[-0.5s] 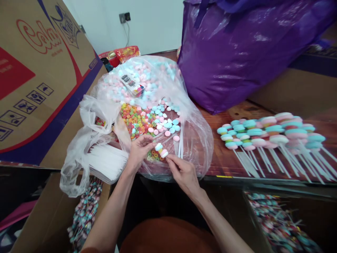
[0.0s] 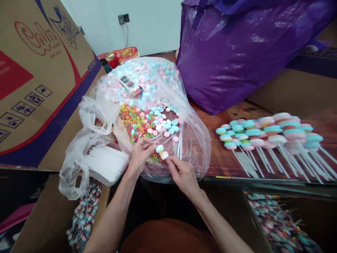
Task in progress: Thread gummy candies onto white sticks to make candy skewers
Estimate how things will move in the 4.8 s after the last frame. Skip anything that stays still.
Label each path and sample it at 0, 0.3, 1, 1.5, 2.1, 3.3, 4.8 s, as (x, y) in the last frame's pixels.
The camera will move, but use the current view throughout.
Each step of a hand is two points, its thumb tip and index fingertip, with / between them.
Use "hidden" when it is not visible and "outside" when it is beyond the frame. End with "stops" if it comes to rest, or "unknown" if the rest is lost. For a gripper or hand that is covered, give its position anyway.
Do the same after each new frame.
left hand: (158, 145)/(151, 144) (161, 146)/(152, 143) (155, 134)/(160, 133) (148, 127)/(149, 129) (149, 133)/(151, 130) (156, 142)/(157, 139) (156, 143)/(159, 140)

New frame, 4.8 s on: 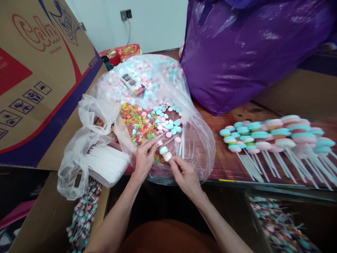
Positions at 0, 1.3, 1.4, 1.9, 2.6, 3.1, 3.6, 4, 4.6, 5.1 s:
candy skewer on white stick: (166, 153) (166, 151) (172, 151) (243, 144) hidden hidden hidden hidden hidden hidden
candy skewer on white stick: hidden hidden hidden hidden (184, 139) (185, 143) (186, 142) (182, 150) (172, 153) (166, 154)
pink and blue round candy: hidden hidden hidden hidden hidden hidden (174, 133) (169, 137) (166, 142) (160, 142)
left hand: (158, 144)/(161, 140) (163, 146)/(162, 140) (161, 144)/(156, 132) (154, 137)/(156, 131) (156, 137)/(157, 134) (169, 133)/(171, 135) (174, 135)/(177, 130) (173, 137)/(172, 134) (169, 143)/(168, 136) (162, 144)/(164, 139)
right hand: (171, 160)/(169, 166) (174, 161)/(167, 165) (182, 161)/(175, 165) (246, 149)/(239, 150) (184, 154)/(183, 152) (190, 154)/(187, 150) (192, 154)/(188, 152) (192, 162)/(185, 161) (176, 159)/(170, 156) (166, 153)/(165, 162)

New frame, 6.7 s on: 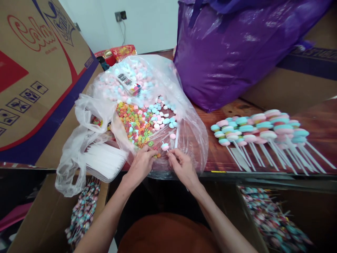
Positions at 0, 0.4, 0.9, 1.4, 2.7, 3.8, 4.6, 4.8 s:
candy skewer on white stick: (167, 150) (165, 152) (160, 156) (160, 154) (171, 144) (163, 147) (167, 147) (173, 142)
pink and blue round candy: (165, 147) (163, 148) (158, 153) (158, 153) (171, 144) (163, 147) (167, 148) (174, 143)
yellow-green gummy ring: hidden (153, 150) (153, 147) (156, 149) (170, 140) (161, 143) (170, 141) (173, 140)
pink round candy: hidden hidden hidden hidden hidden (155, 134) (164, 142) (172, 136)
left hand: (155, 156)/(160, 157) (154, 153)/(154, 148) (155, 149)/(154, 143) (155, 149)/(155, 145) (158, 128)/(164, 126) (155, 134)/(155, 129) (162, 144)/(166, 139) (168, 135)/(173, 130)
right hand: (168, 154)/(168, 160) (168, 155)/(166, 160) (163, 159)/(160, 163) (164, 158)/(162, 165) (173, 150)/(170, 156) (168, 152)/(165, 157) (169, 151)/(167, 157) (175, 150)/(171, 154)

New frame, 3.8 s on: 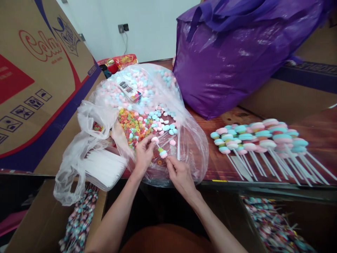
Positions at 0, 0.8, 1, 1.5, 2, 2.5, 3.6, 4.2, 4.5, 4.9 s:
candy skewer on white stick: (163, 154) (167, 154) (173, 150) (178, 149) (174, 149) (171, 150) (159, 156) stops
pink and blue round candy: (163, 155) (167, 155) (173, 151) (178, 151) (174, 151) (172, 152) (160, 159) stops
yellow-green gummy ring: (161, 150) (170, 148) (172, 147) (177, 147) (174, 147) (171, 148) (158, 155) stops
pink round candy: (155, 141) (164, 149) (172, 143) (177, 143) (173, 143) (170, 143) (156, 151) stops
left hand: (155, 141)/(155, 136) (162, 151)/(166, 146) (168, 142)/(172, 137) (171, 146)/(176, 145) (148, 143)/(154, 139) (147, 150)/(151, 149) (153, 143)/(152, 140) (150, 143)/(151, 141) (151, 143)/(149, 141) (154, 146)/(152, 144)
right hand: (168, 160)/(164, 165) (169, 159)/(166, 165) (175, 158)/(171, 161) (178, 157)/(175, 160) (175, 158)/(172, 158) (173, 158)/(170, 159) (164, 164)/(161, 166) stops

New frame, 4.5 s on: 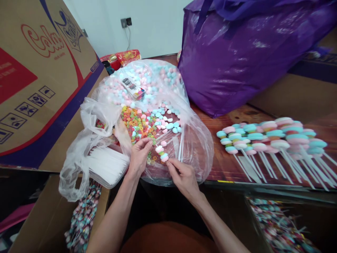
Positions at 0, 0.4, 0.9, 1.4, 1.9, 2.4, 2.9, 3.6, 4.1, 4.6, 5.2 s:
candy skewer on white stick: (163, 155) (163, 156) (167, 158) (172, 151) (171, 151) (170, 151) (170, 150) (162, 151) (162, 152) (164, 152) (165, 153)
pink and blue round candy: (164, 158) (165, 158) (167, 159) (173, 154) (172, 155) (171, 155) (171, 153) (165, 155) stops
yellow-green gummy ring: (162, 153) (162, 154) (167, 152) (171, 150) (171, 151) (170, 150) (169, 149) (162, 151) (162, 152) (164, 153) hidden
pink round candy: (160, 149) (159, 150) (166, 154) (170, 146) (169, 146) (169, 146) (168, 145) (160, 147) (160, 147) (163, 149) (164, 150)
green gummy ring: (154, 143) (156, 146) (162, 143) (168, 141) (168, 142) (167, 142) (166, 140) (158, 143) (158, 144) hidden hidden
pink round candy: hidden hidden hidden hidden hidden (164, 131) (159, 136) (154, 139) (155, 140) (161, 143) (162, 145)
left hand: (154, 141)/(152, 139) (158, 145)/(155, 142) (167, 150)/(161, 148) (163, 146)/(168, 146) (163, 129)/(167, 128) (165, 136)/(168, 133) (164, 138)/(159, 135) (157, 138)/(155, 136) (154, 138)/(155, 137) (160, 142)/(163, 139) (161, 144)/(163, 140)
right hand: (169, 163)/(164, 164) (169, 163)/(164, 164) (171, 163)/(166, 165) (176, 160)/(170, 160) (176, 161)/(170, 159) (175, 161)/(170, 159) (173, 161)/(169, 158) (169, 162)/(164, 159) (169, 162)/(165, 162) stops

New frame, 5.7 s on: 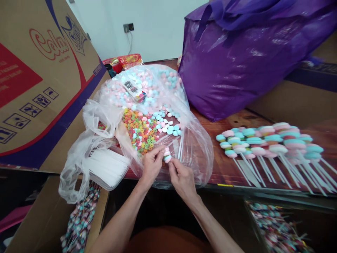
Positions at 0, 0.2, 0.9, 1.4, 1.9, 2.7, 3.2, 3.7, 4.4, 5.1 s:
candy skewer on white stick: (167, 156) (167, 154) (163, 152) (176, 152) (257, 151) hidden hidden hidden hidden hidden
pink and blue round candy: (168, 159) (167, 158) (165, 156) (180, 157) hidden hidden hidden hidden hidden hidden
pink round candy: (167, 154) (166, 152) (162, 150) (175, 150) hidden hidden hidden hidden hidden hidden
pink round candy: (166, 150) (164, 147) (158, 145) (171, 143) hidden hidden hidden hidden hidden hidden
white stick: hidden hidden hidden hidden hidden (188, 143) (193, 139) (196, 139) (177, 150) (175, 152)
left hand: (167, 149)/(168, 146) (164, 148)/(163, 141) (159, 146)/(158, 140) (157, 147)/(152, 136) (162, 149)/(158, 143) (156, 148)/(157, 145) (174, 137)/(178, 135) (181, 131)/(179, 131) (158, 138)/(160, 138) (162, 151)/(166, 146)
right hand: (172, 163)/(167, 165) (171, 162)/(166, 165) (170, 163)/(166, 164) (189, 166)/(182, 170) (264, 151)/(259, 153) (190, 152)/(189, 147) (196, 145)/(191, 146) (199, 147)/(193, 148) (190, 150)/(187, 153) (182, 162)/(177, 161)

